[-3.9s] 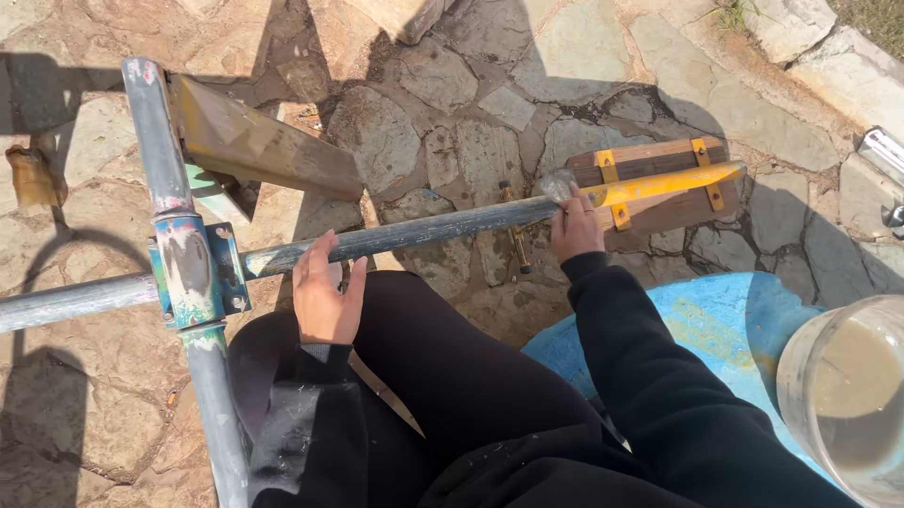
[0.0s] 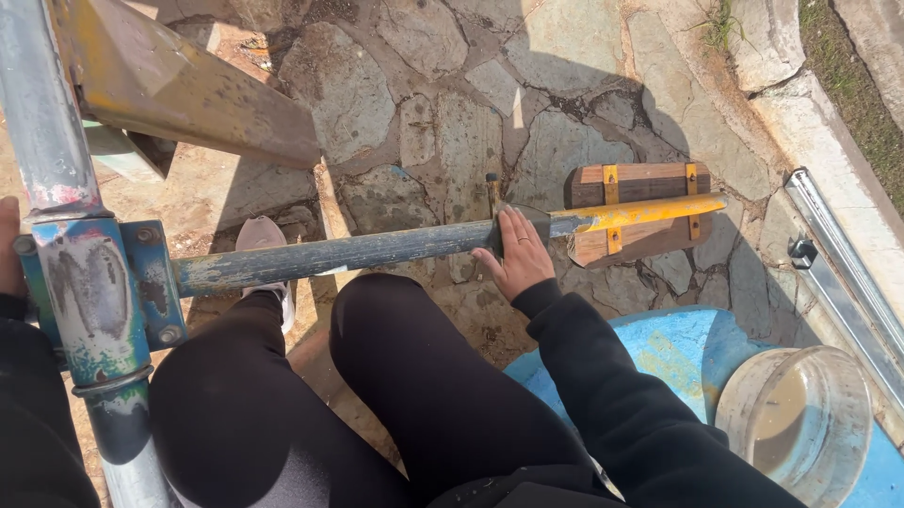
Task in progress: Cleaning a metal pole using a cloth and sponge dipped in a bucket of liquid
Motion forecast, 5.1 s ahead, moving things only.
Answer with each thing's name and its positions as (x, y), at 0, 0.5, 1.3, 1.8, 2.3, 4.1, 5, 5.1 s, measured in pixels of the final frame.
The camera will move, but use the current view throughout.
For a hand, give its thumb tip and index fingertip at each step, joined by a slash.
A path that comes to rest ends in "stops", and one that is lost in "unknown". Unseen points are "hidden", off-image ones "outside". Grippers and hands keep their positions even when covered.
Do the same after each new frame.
dark grey sanding pad: (520, 226) (588, 227) (539, 233) (569, 225) (552, 225) (512, 232) (543, 235) (501, 234)
left hand: (11, 189)/(9, 229) (27, 196)/(61, 204) (15, 199)/(37, 195) (16, 200)/(55, 197) (19, 194)/(60, 207) (20, 179)/(20, 216) (17, 189)/(14, 226) (16, 189)/(9, 230)
right hand: (474, 250)/(501, 210) (546, 223)/(569, 206) (493, 240)/(521, 208) (524, 229)/(557, 208) (519, 238)/(537, 208) (464, 239)/(486, 210) (497, 225)/(512, 210) (464, 243)/(478, 210)

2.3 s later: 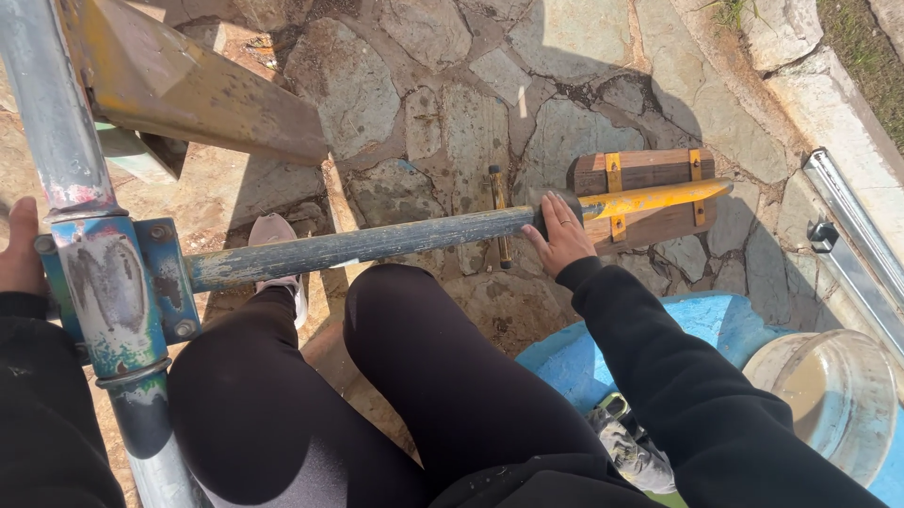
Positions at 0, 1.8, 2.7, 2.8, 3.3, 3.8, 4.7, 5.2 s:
dark grey sanding pad: (558, 213) (517, 221) (549, 224) (506, 224) (560, 216) (592, 202) (623, 199) (593, 208)
left hand: (33, 197)/(74, 209) (34, 183)/(37, 219) (32, 193)/(32, 229) (31, 193)/(27, 234) (34, 194)/(22, 233) (28, 191)/(16, 231) (27, 199)/(16, 235) (20, 195)/(7, 233)
right hand: (525, 227)/(543, 196) (469, 229)/(491, 200) (502, 215)/(518, 199) (469, 234)/(483, 200) (519, 222)/(535, 196) (539, 211)/(554, 190) (570, 211)/(592, 186) (540, 221)/(563, 192)

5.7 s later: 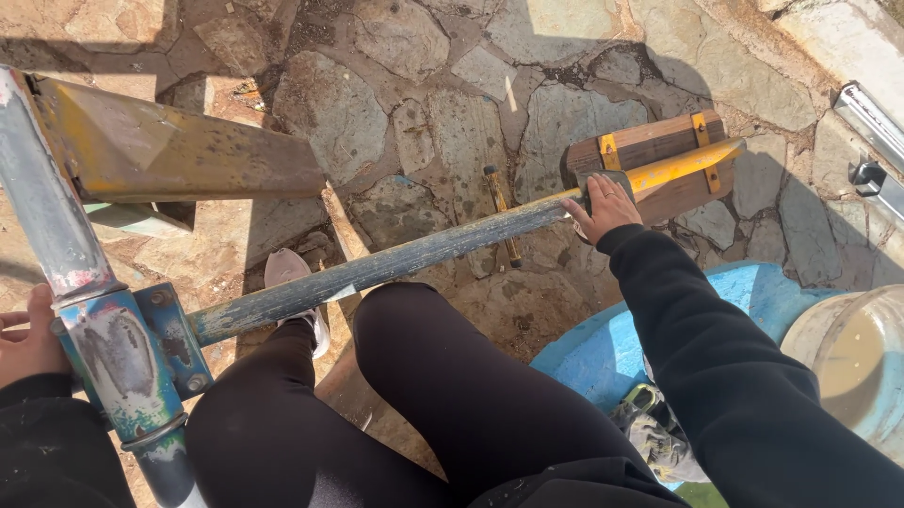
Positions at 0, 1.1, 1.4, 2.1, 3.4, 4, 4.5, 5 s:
dark grey sanding pad: (605, 188) (610, 187) (575, 193) (514, 219) (490, 227) (577, 186) (559, 199) (537, 199)
left hand: (38, 279)/(28, 314) (44, 271)/(46, 303) (51, 266)/(60, 298) (35, 265)/(51, 290) (52, 267)/(53, 306) (44, 268)/(41, 304) stops
right hand: (550, 210)/(577, 178) (551, 220)/(574, 178) (506, 215)/(535, 181) (475, 239)/(487, 202) (448, 246)/(457, 211) (502, 189)/(541, 203) (500, 199)/(526, 187) (489, 222)/(526, 187)

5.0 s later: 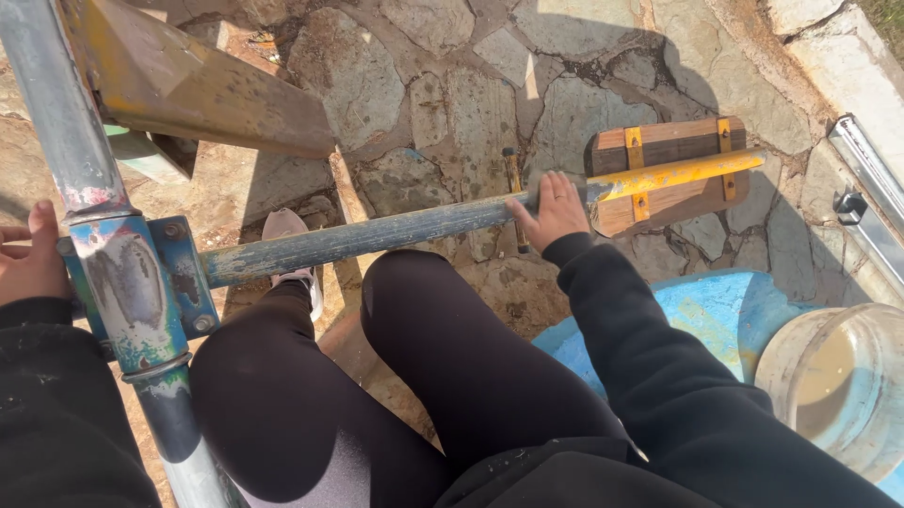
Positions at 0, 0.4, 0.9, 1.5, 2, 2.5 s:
dark grey sanding pad: (557, 189) (599, 188) (573, 192) (491, 210) (497, 206) (522, 197)
right hand: (508, 206)/(545, 177) (542, 187)/(582, 170) (507, 201)/(533, 186) (435, 209)/(451, 217) (452, 227)/(482, 187) (482, 203)/(527, 176)

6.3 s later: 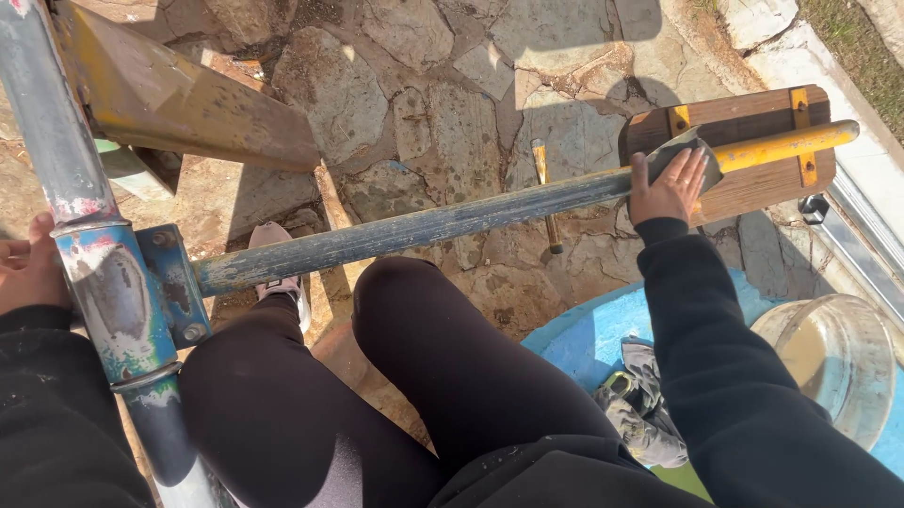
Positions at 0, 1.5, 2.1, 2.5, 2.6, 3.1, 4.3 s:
dark grey sanding pad: (681, 159) (534, 213) (563, 190) (513, 210) (585, 184) (579, 185) (589, 194)
left hand: (38, 206)/(35, 248) (32, 209)/(27, 251) (39, 211)/(30, 249) (33, 209)/(22, 248) (34, 212)/(23, 251) (29, 203)/(21, 247) (18, 212)/(10, 260)
right hand: (622, 161)/(679, 148) (481, 235)/(512, 185) (510, 211)/(542, 174) (461, 237)/(489, 185) (521, 209)/(553, 172) (523, 206)/(553, 170) (551, 207)/(579, 169)

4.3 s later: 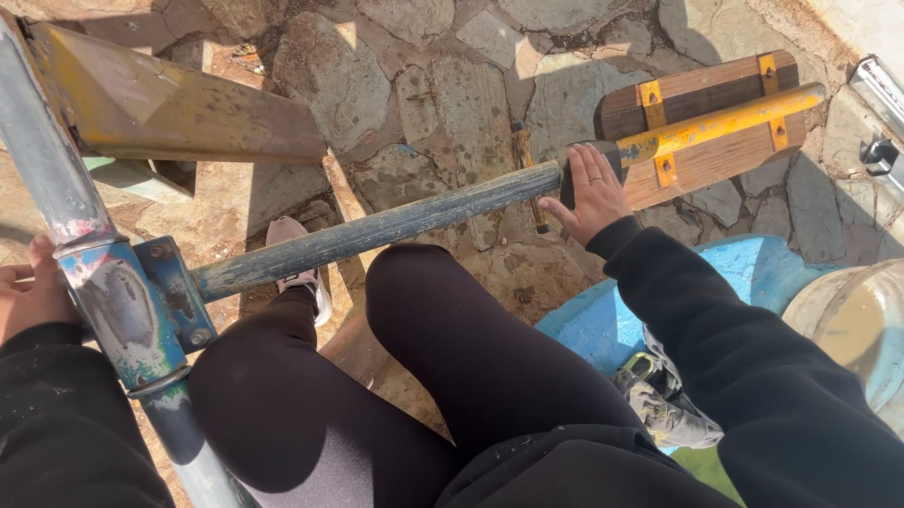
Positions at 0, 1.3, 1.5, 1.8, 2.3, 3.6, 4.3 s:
dark grey sanding pad: (593, 169) (647, 140) (650, 143) (656, 137) (638, 137) (581, 157) (600, 146)
left hand: (35, 238)/(37, 283) (37, 236)/(39, 275) (40, 234)/(40, 275) (37, 236)/(40, 277) (43, 236)/(44, 280) (42, 235)/(46, 271) (43, 232)/(49, 268)
right hand: (552, 187)/(582, 143) (589, 168)/(620, 127) (595, 169)/(627, 126) (604, 157)/(635, 120) (596, 127)/(646, 135) (551, 147)/(597, 167) (582, 125)/(618, 156)

